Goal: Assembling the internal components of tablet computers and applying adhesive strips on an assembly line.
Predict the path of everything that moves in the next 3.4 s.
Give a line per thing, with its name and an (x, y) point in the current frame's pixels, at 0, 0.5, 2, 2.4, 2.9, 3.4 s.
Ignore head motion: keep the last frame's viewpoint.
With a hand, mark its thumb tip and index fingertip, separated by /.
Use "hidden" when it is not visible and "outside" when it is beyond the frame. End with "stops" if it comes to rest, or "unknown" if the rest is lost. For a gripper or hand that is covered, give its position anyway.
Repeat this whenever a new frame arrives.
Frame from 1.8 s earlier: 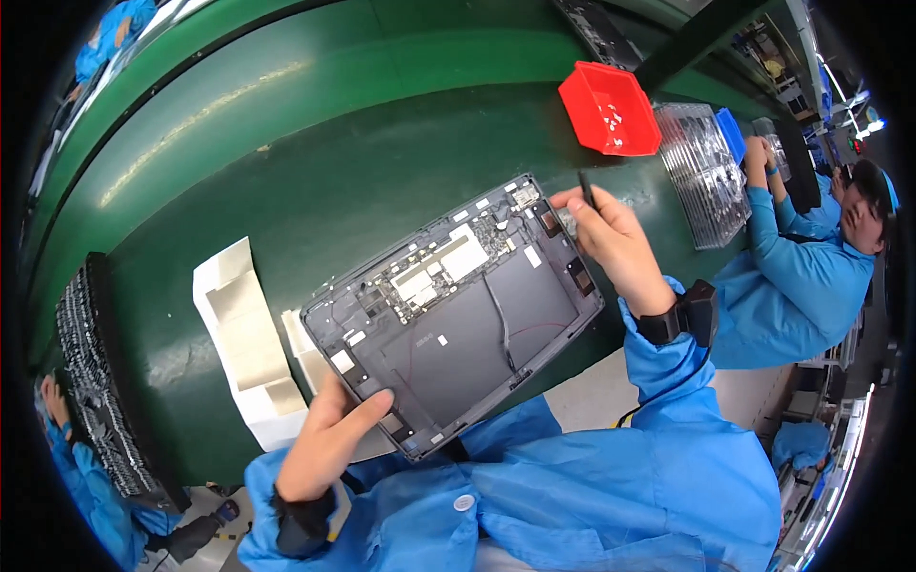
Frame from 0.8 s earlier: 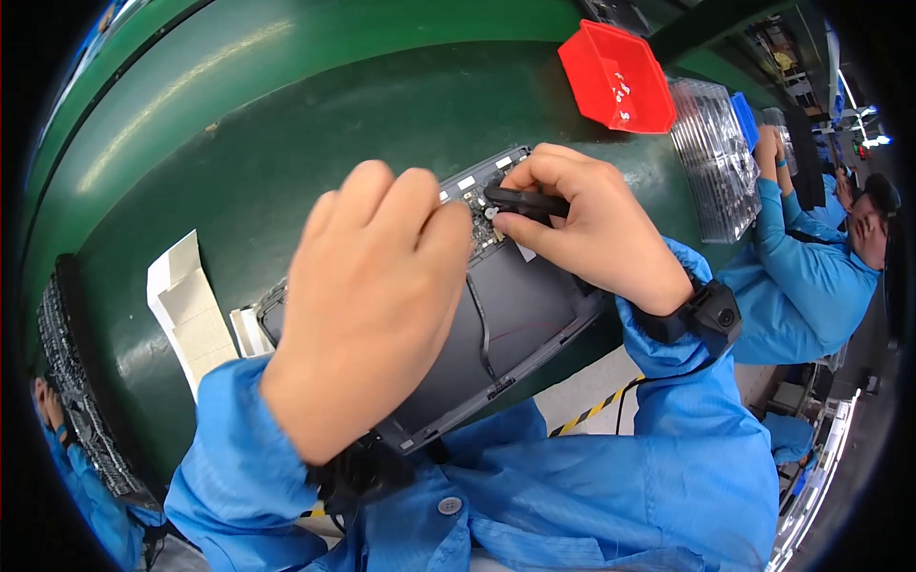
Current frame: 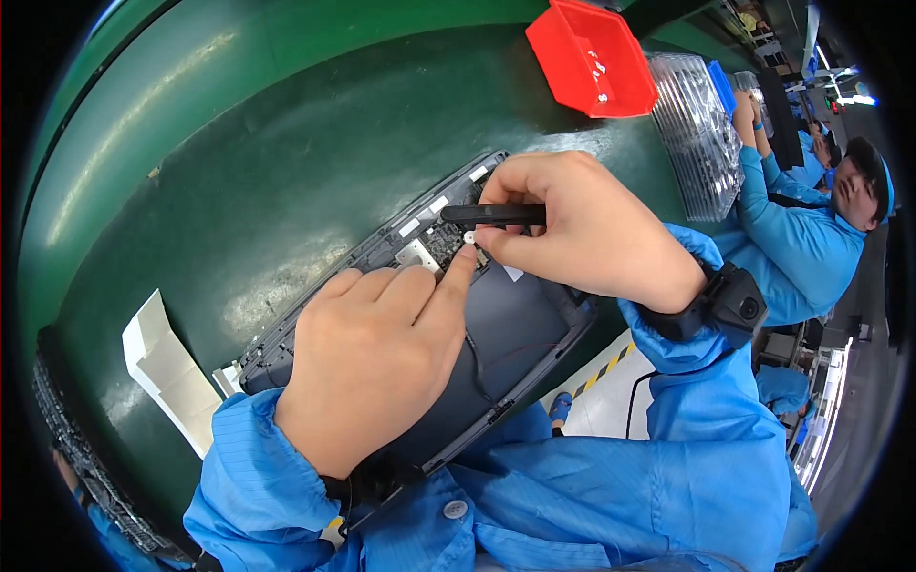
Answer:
black tweezers: (497, 214) (508, 234) (552, 173) (544, 187) (552, 186) (524, 192)
left hand: (435, 305)/(460, 259) (442, 313)/(466, 264) (475, 357)/(477, 341) stops
right hand: (497, 237)/(505, 223) (499, 258)/(506, 235) (510, 217)/(521, 218) (504, 215)/(519, 217) (508, 217)/(524, 240) (497, 206)/(538, 202)

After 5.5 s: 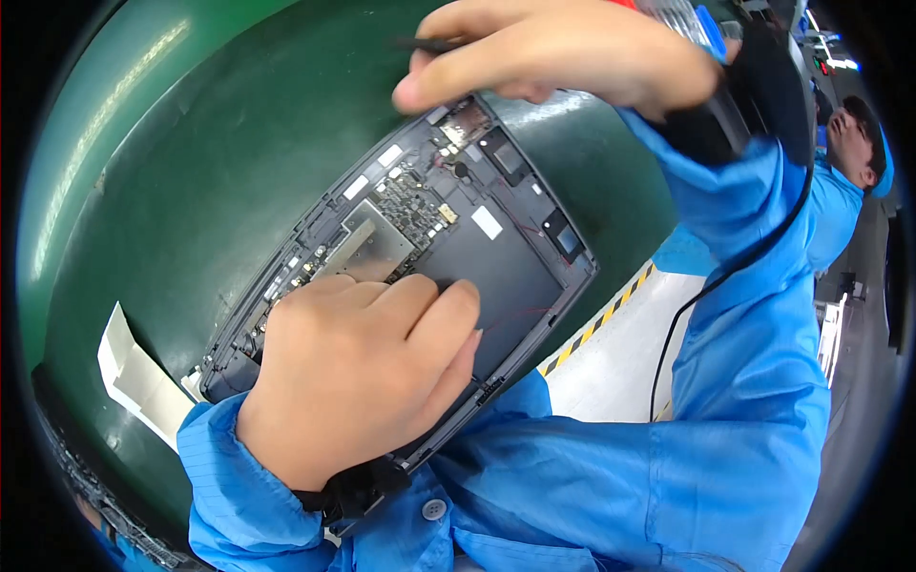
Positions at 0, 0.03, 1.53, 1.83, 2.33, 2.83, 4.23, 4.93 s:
black tweezers: (429, 44) (448, 35) (560, 56) (556, 159) (509, 158) (488, 129) hidden hidden
left hand: (442, 335)/(452, 302) (443, 334)/(453, 301) (431, 343)/(448, 300) (435, 343)/(452, 300) (435, 343)/(447, 302) (435, 338)/(446, 299) (401, 154)/(448, 135) (382, 126)/(441, 116)
right hand: (427, 95)/(466, 86) (414, 89)/(454, 91) (484, 107)/(488, 43) (497, 165)/(475, 144) (509, 170)/(481, 146) (480, 170)/(434, 138) (476, 14)/(455, 26) (542, 23)/(515, 43)

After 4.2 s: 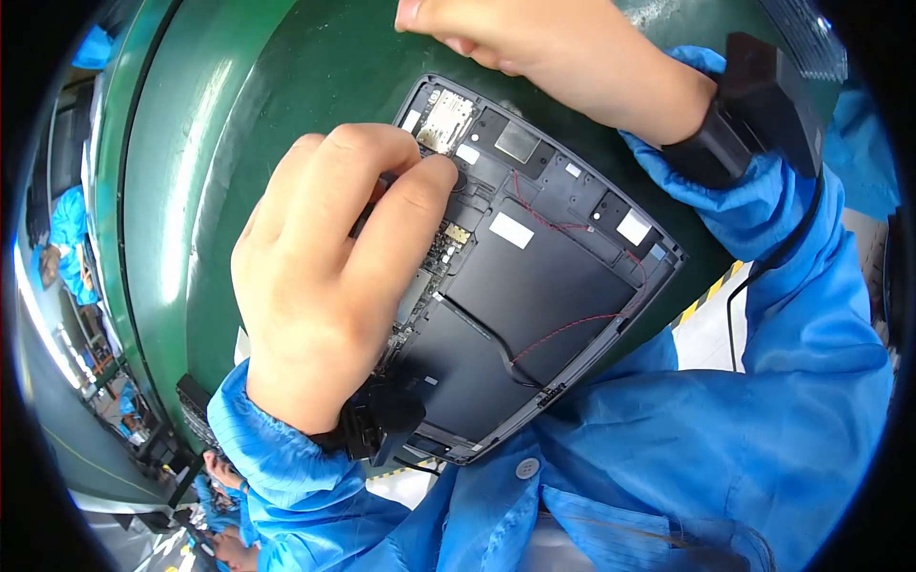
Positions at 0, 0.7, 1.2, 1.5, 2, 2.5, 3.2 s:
black tweezers: hidden hidden hidden (599, 45) (497, 157) (520, 120) (504, 130)
left hand: (399, 197)/(429, 168) (373, 174)/(416, 148) (393, 176)/(421, 143) (433, 365)/(434, 333) (451, 349)/(447, 332) (472, 353)/(468, 333) (467, 350)/(460, 332)
right hand: (398, 7)/(398, 25) outside/(461, 14) outside/(459, 7) (533, 110)/(520, 108) (436, 126)/(471, 110) (503, 127)/(542, 120) (488, 136)/(539, 139)

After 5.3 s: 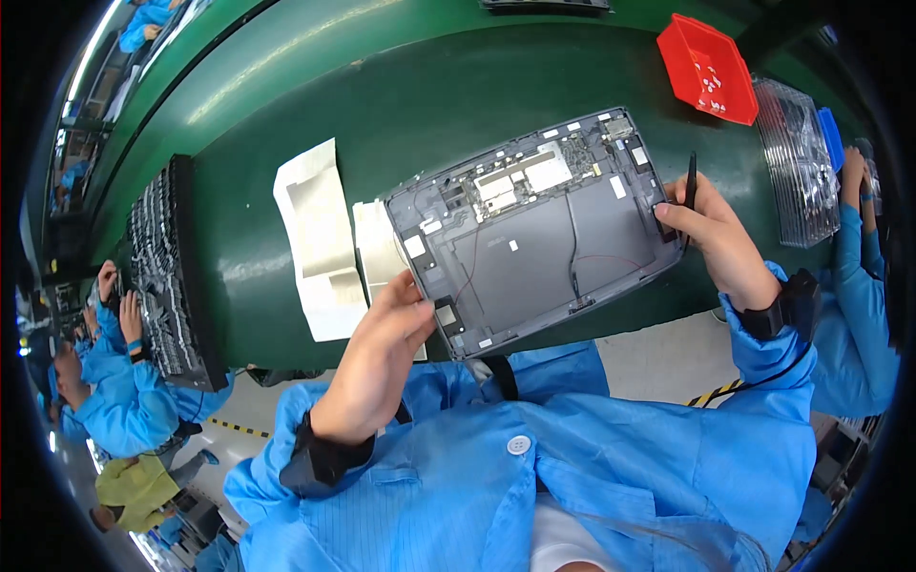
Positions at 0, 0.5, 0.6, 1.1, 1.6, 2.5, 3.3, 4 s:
open gray tablet chassis: (532, 233) (497, 197) (488, 188) (447, 161) (497, 181) (440, 100) (490, 151) (450, 36)
black tweezers: (690, 189) (688, 195) (682, 179) (654, 134) (666, 176) (721, 144) (680, 183) (734, 118)
black foam pad: hidden hidden hidden hidden hidden (513, 246) (513, 246) (452, 214)
left hand: (429, 310)/(433, 266) (382, 229)/(406, 205) (352, 208)/(386, 193) (291, 198)/(328, 184) (398, 217)/(409, 188) (235, 155)/(247, 114) (342, 195)/(349, 162) (181, 86)/(202, 44)
right hand: (653, 206)/(673, 200) (632, 212)/(668, 200) (627, 190)/(661, 185) (601, 131)/(637, 143) (624, 190)/(639, 169) (720, 50)/(678, 57) (655, 142)/(631, 150) outside/(635, 1)

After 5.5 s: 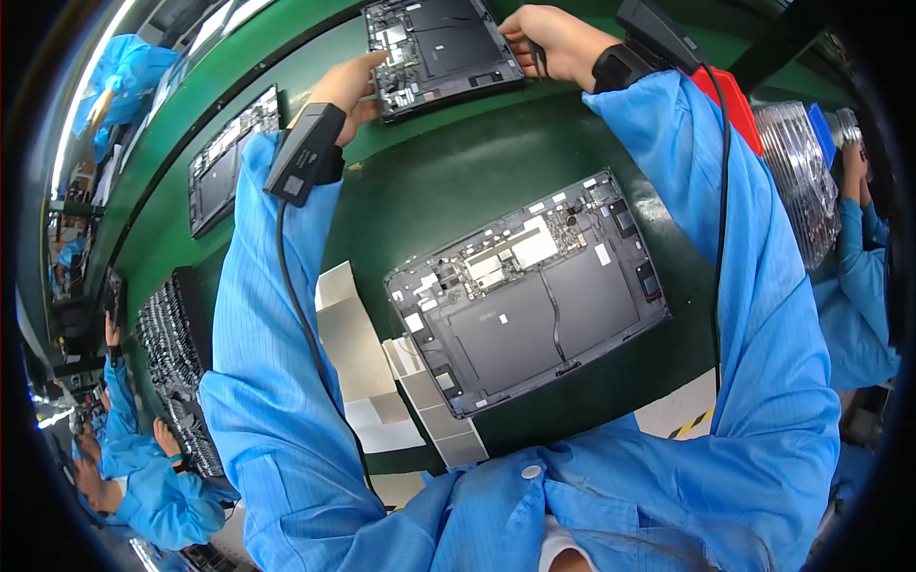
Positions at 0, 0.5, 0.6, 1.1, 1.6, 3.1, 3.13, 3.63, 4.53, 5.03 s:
open gray tablet chassis: (527, 293) (527, 293) (527, 293) (527, 293) (527, 293) (564, 274) (561, 272) (576, 289) (609, 297) (609, 297)
open gray tablet chassis: (439, 50) (378, 102) (332, 161) (290, 370) (322, 376) (442, 335) (439, 333) (434, 332) (425, 329) (614, 224)
black tweezers: (540, 60) (560, 80) (618, 105) (722, 271) (708, 277) (640, 255) (638, 252) hidden hidden (749, 298)
left hand: (374, 58)/(382, 73) (307, 100)/(329, 113) (246, 188)/(274, 186) (265, 429)/(277, 418) (292, 434)/(301, 421) (372, 405)/(384, 378) (371, 404)/(384, 378) (385, 396)/(395, 370) (380, 395)/(382, 362) (274, 209)/(283, 211)
right hand: (491, 25)/(494, 34) (505, 33)/(496, 59) (551, 71)/(541, 97) (693, 269)/(681, 275) (687, 268)/(674, 271) (592, 283)/(643, 254) (591, 282)/(642, 253) (651, 256)/(633, 246) (701, 248)/(705, 243) (698, 298)/(685, 255)

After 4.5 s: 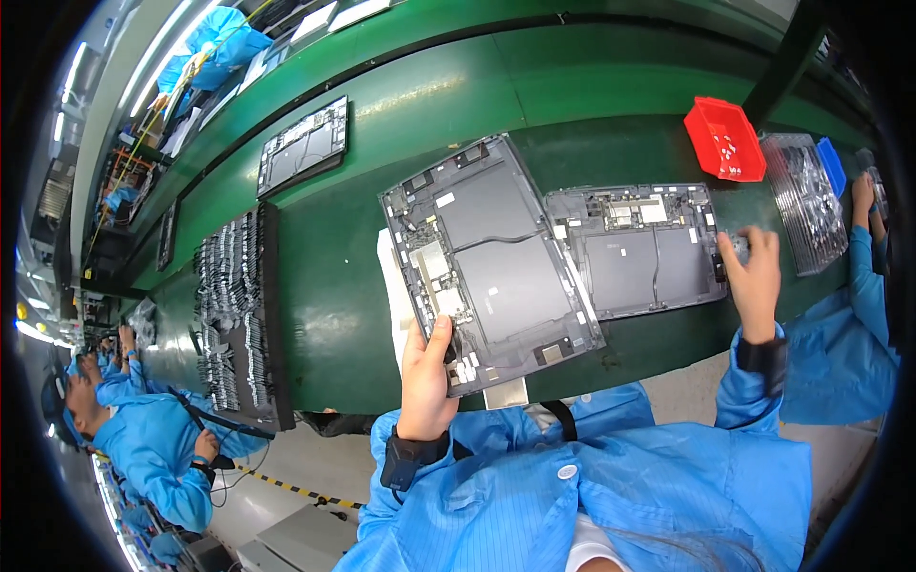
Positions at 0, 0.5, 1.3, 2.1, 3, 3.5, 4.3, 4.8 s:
open gray tablet chassis: (303, 147) (303, 147) (303, 159) (351, 172) (449, 285) (263, 130) (341, 133) (341, 133)
open gray tablet chassis: (630, 250) (630, 250) (630, 250) (630, 250) (630, 250) (630, 250) (630, 250) (581, 207)
open gray tablet chassis: (490, 266) (640, 198) (761, 234) (766, 247) (783, 274) (789, 282) (713, 256) (671, 267)
left hand: (440, 317)/(444, 297) (391, 150)/(386, 163) (266, 165)/(254, 188) (257, 204)/(269, 207) (310, 289)/(320, 280) (220, 161)/(216, 159) (522, 282)/(527, 273) (518, 192)/(515, 193)
right hand: (715, 242)/(719, 241) (704, 244)/(694, 221) (796, 283)/(782, 279) (794, 297)/(781, 288) (804, 325)/(792, 310) (805, 329)/(793, 320) (751, 301)/(739, 282) (726, 318)/(708, 285)

